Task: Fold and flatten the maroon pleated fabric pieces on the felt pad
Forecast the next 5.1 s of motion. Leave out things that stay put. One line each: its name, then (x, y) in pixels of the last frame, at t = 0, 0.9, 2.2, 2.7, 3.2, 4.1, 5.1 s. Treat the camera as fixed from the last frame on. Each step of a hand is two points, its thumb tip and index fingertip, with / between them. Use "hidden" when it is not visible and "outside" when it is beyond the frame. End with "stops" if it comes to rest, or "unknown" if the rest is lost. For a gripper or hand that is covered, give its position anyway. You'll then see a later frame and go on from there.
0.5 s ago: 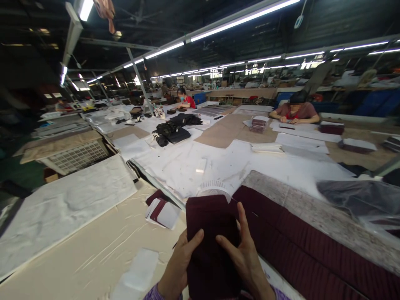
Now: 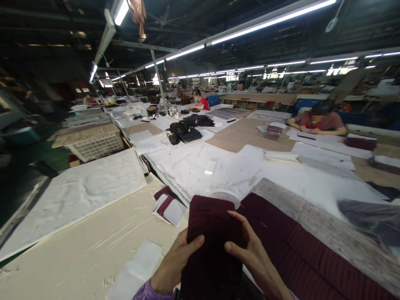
stack of maroon fabric pieces: (211, 247) (200, 233) (204, 231) (205, 225) (210, 229) (195, 231) (194, 231)
left hand: (206, 235)/(211, 224) (191, 225)/(196, 215) (161, 227)/(179, 220) (196, 223)/(204, 220) (197, 214)/(203, 205) (182, 218)/(190, 212) (181, 220)/(190, 214)
right hand: (224, 239)/(227, 212) (209, 242)/(207, 224) (209, 224)/(207, 228) (226, 229)/(226, 208) (222, 219)/(220, 211) (213, 223)/(210, 211) (213, 224)/(210, 213)

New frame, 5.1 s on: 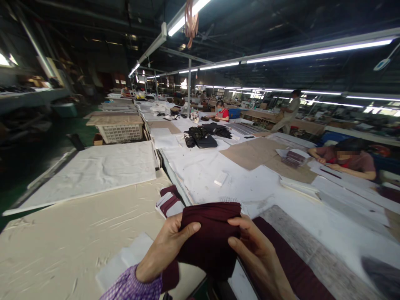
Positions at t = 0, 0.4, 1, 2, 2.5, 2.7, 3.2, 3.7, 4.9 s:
stack of maroon fabric pieces: (210, 238) (210, 237) (209, 233) (209, 239) (210, 241) (206, 237) (202, 238) (203, 228) (204, 234)
left hand: (201, 223)/(208, 220) (201, 222)/(205, 224) (202, 219)/(203, 225) (202, 221)/(204, 226) (203, 232)/(206, 218) (201, 230)/(204, 222) (196, 228)/(200, 218) (197, 216)/(199, 207) (183, 206)/(194, 203)
right hand: (230, 238)/(228, 225) (228, 239)/(228, 230) (225, 241)/(227, 236) (222, 242)/(221, 231) (224, 232)/(225, 233) (220, 232)/(222, 237) (219, 237)/(215, 236) unknown

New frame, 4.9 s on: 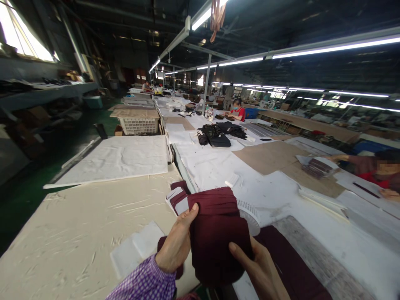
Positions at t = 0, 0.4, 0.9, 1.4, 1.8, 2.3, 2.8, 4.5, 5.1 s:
stack of maroon fabric pieces: (219, 236) (220, 236) (218, 234) (220, 237) (220, 242) (219, 243) (219, 242) (219, 240) (212, 243)
left hand: (199, 204)/(210, 203) (199, 212)/(211, 209) (212, 226)/(216, 218) (213, 225)/(217, 217) (197, 207)/(213, 208) (196, 205)/(213, 206) (214, 232)/(216, 216) (215, 228)/(218, 215) (211, 229)/(216, 220)
right hand: (230, 241)/(224, 225) (231, 241)/(225, 230) (232, 240)/(232, 224) (231, 236)/(230, 225) (231, 234)/(229, 223) (230, 236)/(225, 223) (229, 233)/(225, 225) unknown

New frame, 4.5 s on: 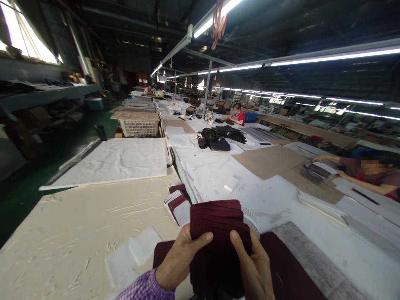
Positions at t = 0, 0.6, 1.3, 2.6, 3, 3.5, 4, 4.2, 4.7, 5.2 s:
left hand: (214, 235)/(218, 221) (210, 236)/(215, 226) (211, 233)/(214, 222) (194, 211)/(209, 208) (193, 210)/(210, 208) (193, 212)/(209, 209) (213, 245)/(217, 222) (213, 240)/(217, 224) (211, 242)/(218, 232) (208, 235)/(215, 229)

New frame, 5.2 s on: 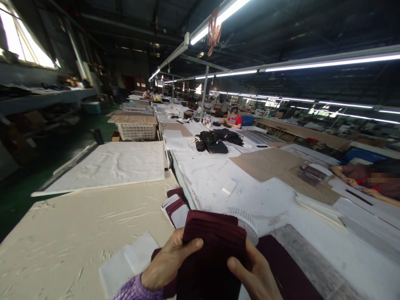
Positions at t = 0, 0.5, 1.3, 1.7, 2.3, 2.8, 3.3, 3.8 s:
stack of maroon fabric pieces: (210, 254) (215, 252) (213, 254) (213, 252) (218, 251) (218, 254) (217, 252) (213, 253)
left hand: (205, 240)/(212, 234) (193, 216)/(205, 213) (193, 220)/(196, 224) (190, 213)/(186, 217) (181, 220)/(203, 220) (213, 244)/(214, 230) (210, 238)/(211, 225) (209, 242)/(211, 227)
right hand: (228, 256)/(221, 230) (224, 252)/(219, 237) (224, 264)/(220, 250) (227, 257)/(219, 242) (230, 248)/(222, 251) (227, 239)/(223, 236) (232, 247)/(235, 225) (227, 244)/(228, 251)

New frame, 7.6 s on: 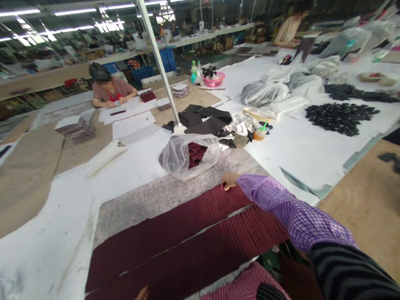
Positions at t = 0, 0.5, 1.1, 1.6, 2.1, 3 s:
right hand: (222, 187)/(223, 184) (224, 189)/(225, 186) (228, 186)/(227, 182) (234, 182)/(233, 180) unknown

